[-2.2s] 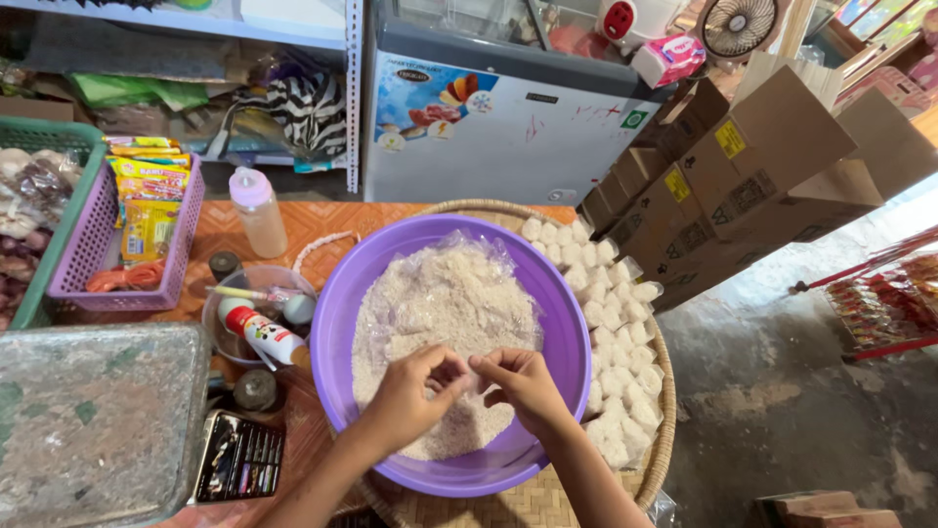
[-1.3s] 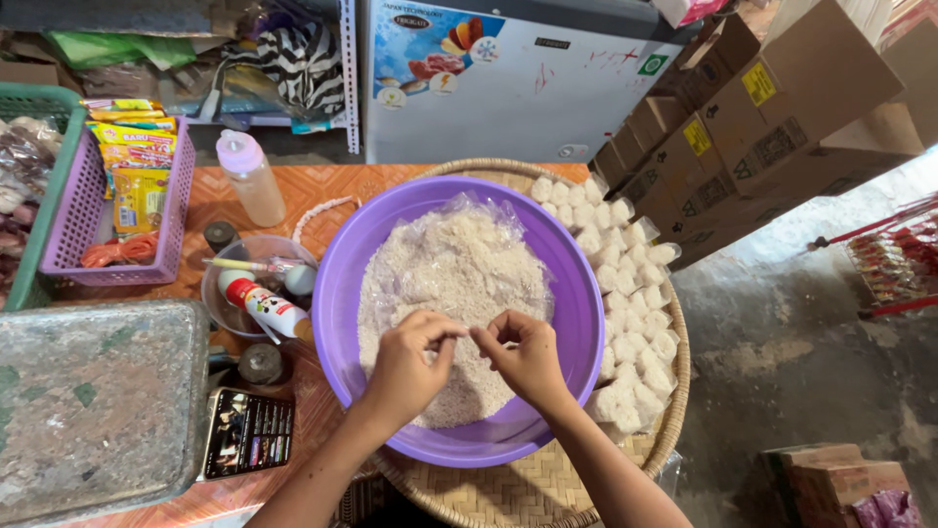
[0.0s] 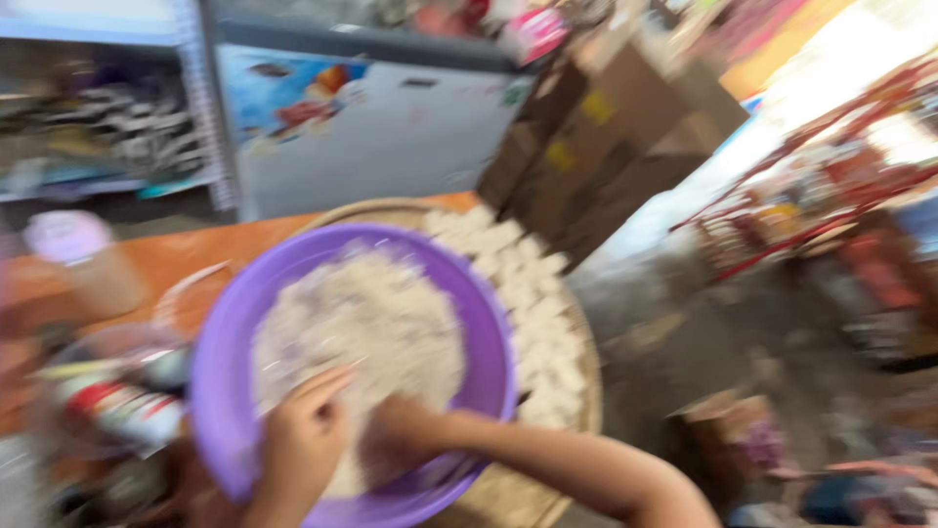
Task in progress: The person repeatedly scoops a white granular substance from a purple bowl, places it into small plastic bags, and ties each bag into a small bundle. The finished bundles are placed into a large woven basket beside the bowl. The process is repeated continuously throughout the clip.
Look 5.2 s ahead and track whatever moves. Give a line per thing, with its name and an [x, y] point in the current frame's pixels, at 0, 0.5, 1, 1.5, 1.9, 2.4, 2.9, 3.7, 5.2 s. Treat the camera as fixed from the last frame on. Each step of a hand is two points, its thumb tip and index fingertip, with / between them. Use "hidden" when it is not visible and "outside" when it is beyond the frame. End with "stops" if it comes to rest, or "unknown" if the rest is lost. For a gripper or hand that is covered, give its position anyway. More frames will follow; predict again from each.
small clear plastic rice bag: [349, 393] [346, 417] [339, 413] [331, 413] [335, 407] [332, 415] [329, 410] [336, 411] [327, 428]
left hand: [335, 405]/[347, 378] [333, 407]/[343, 390] [324, 415]/[334, 394] [342, 420]/[334, 402] [337, 423]/[333, 410] [329, 421]/[335, 395] [329, 423]/[337, 384] [341, 426]/[338, 396] [343, 425]/[352, 402]

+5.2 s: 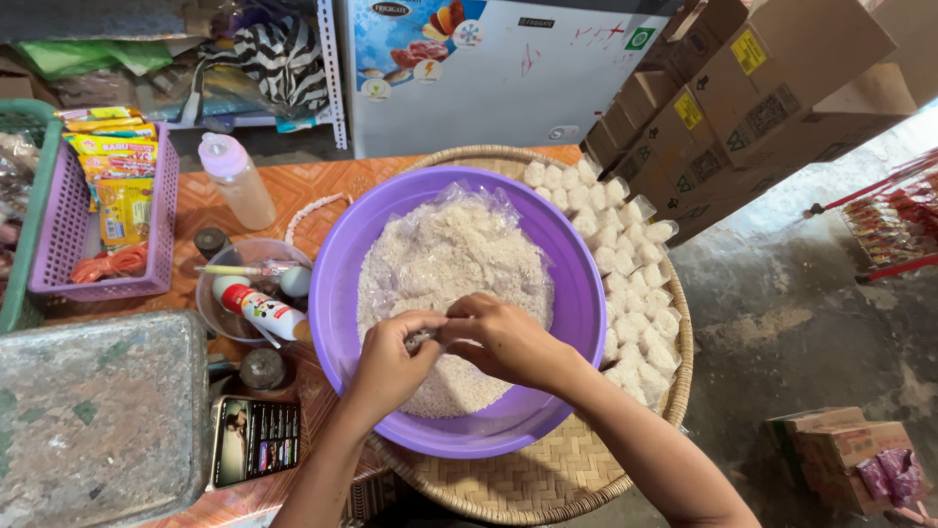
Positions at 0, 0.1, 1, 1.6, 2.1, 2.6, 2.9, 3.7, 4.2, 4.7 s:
small clear plastic rice bag: [427, 340] [425, 322] [435, 332] [456, 346] [667, 356] [632, 406] [617, 418] stops
small clear plastic rice bag: hidden hidden hidden hidden hidden hidden hidden [477, 209] [493, 200] [479, 213]
left hand: [439, 342]/[449, 324] [446, 337]/[443, 301] [467, 351]/[458, 329] [469, 374]/[461, 353] [461, 357]/[462, 359] [459, 334]/[461, 333] [459, 331]/[463, 321] [457, 234]/[464, 222] [463, 218]/[481, 197] [469, 209]/[464, 197]
right hand: [445, 348]/[441, 338] [453, 336]/[448, 327] [474, 330]/[461, 309] [480, 356]/[482, 344] [679, 381]/[685, 366] [633, 424]/[641, 419] [657, 369]/[663, 350] [501, 203]/[503, 200] [536, 176]/[533, 181] [509, 201]/[505, 197]

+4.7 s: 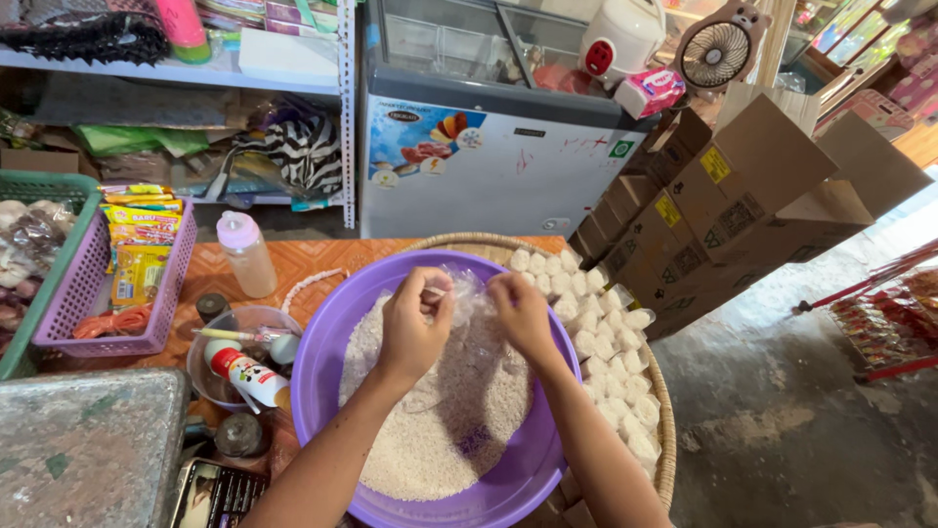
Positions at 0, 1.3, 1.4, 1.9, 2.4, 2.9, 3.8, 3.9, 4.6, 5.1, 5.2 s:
small clear plastic rice bag: [463, 298] [446, 335] [445, 332] [455, 337] [464, 334] [464, 329] [457, 338] stops
left hand: [451, 296]/[447, 284] [427, 309]/[435, 312] [425, 311]/[435, 313] [446, 328]/[463, 323] [455, 340]/[457, 341] [459, 340]/[465, 331] [453, 337]/[464, 328] [450, 336]/[462, 328] [457, 335]/[472, 322] stops
right hand: [494, 287]/[491, 283] [459, 376]/[468, 341] [458, 373]/[473, 341] [517, 283]/[499, 285] [508, 269]/[490, 270] [497, 282]/[487, 284] [491, 333]/[485, 316] [485, 363]/[490, 336] [487, 355]/[475, 353] [503, 294]/[494, 307] [500, 295]/[489, 307]

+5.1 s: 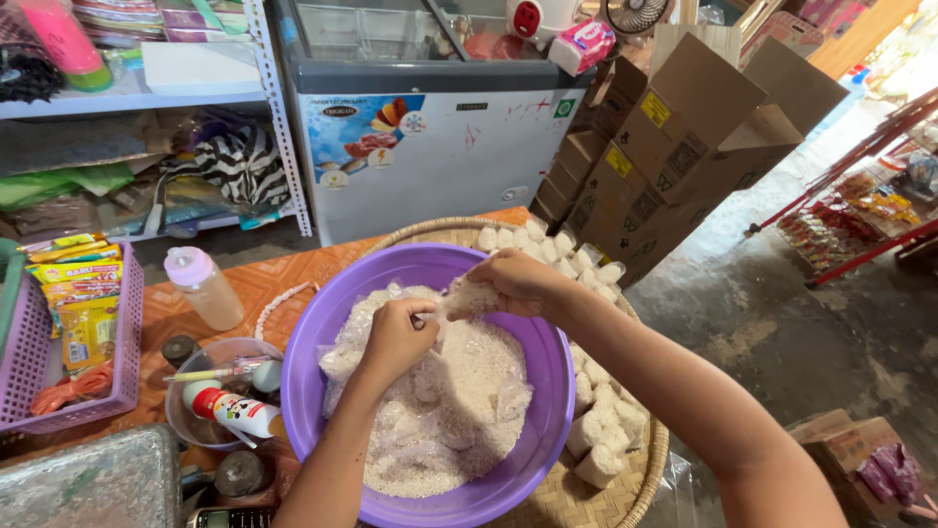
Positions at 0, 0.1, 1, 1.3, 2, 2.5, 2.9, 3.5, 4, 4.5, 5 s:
small clear plastic rice bag: [437, 320] [437, 320] [435, 320] [436, 321] [440, 323] [449, 320] [458, 318] [460, 321] [501, 265] [493, 218] [472, 244]
left hand: [433, 324]/[435, 306] [433, 323]/[436, 306] [426, 319]/[434, 302] [428, 321]/[437, 303] [438, 321]/[442, 311] [464, 336]/[453, 298] [480, 347]/[463, 336] [474, 353]/[470, 335] [448, 327]/[444, 297] [426, 311]/[420, 282] [424, 306]/[416, 275]
right hand: [468, 270]/[461, 284] [465, 272]/[456, 286] [466, 413]/[452, 388] [467, 345]/[455, 338] [466, 316]/[451, 310] [467, 320]/[464, 317] [481, 323]/[478, 315] [480, 329]/[481, 324] [511, 247]/[514, 247] [494, 204]/[501, 203] [476, 245]/[482, 243]

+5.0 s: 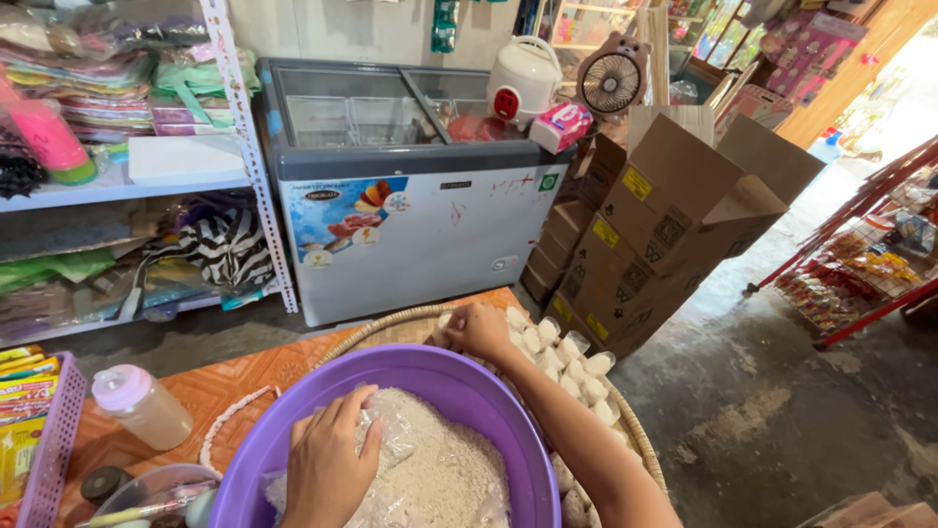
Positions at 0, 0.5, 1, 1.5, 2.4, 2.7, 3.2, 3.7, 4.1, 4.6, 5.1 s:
small clear plastic rice bag: hidden hidden [373, 402] [400, 424] [402, 439] [398, 433] [380, 442] [386, 449] [386, 450] [383, 442] [378, 447]
left hand: [380, 424]/[372, 386] [362, 415]/[353, 380] [344, 420]/[341, 381] [389, 425]/[386, 412] [394, 431]/[390, 425] [378, 432]/[391, 432] [363, 426]/[376, 409] [365, 432]/[380, 417] [367, 435]/[380, 419] [369, 437]/[377, 418] [353, 425]/[364, 409]
right hand: [450, 331]/[456, 328] [422, 363]/[434, 364] [404, 402]/[400, 401] [407, 408]/[410, 413] [401, 427]/[415, 418] [413, 413]/[418, 417] [409, 510]/[408, 491] [429, 444]/[423, 452] [411, 423]/[406, 428] [424, 394]/[417, 393] [412, 463]/[402, 423]

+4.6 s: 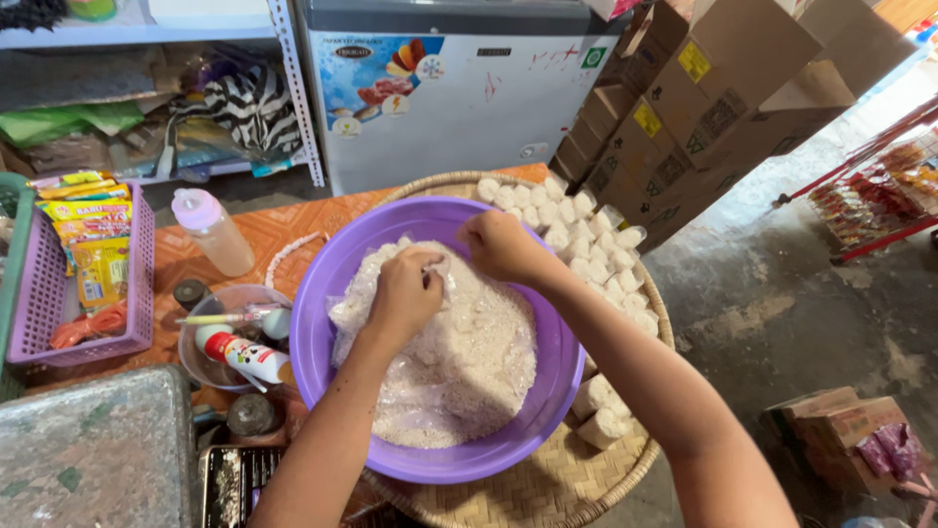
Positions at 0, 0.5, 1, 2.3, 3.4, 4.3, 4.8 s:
left hand: [435, 276]/[441, 262] [423, 262]/[432, 250] [420, 263]/[430, 252] [433, 273]/[437, 270] [423, 276]/[432, 261] stops
right hand: [481, 249]/[472, 250] [458, 318]/[449, 285] [479, 268]/[466, 275] [437, 279]/[441, 275] [481, 243]/[466, 246] [462, 262]/[436, 261] [472, 303]/[452, 289]

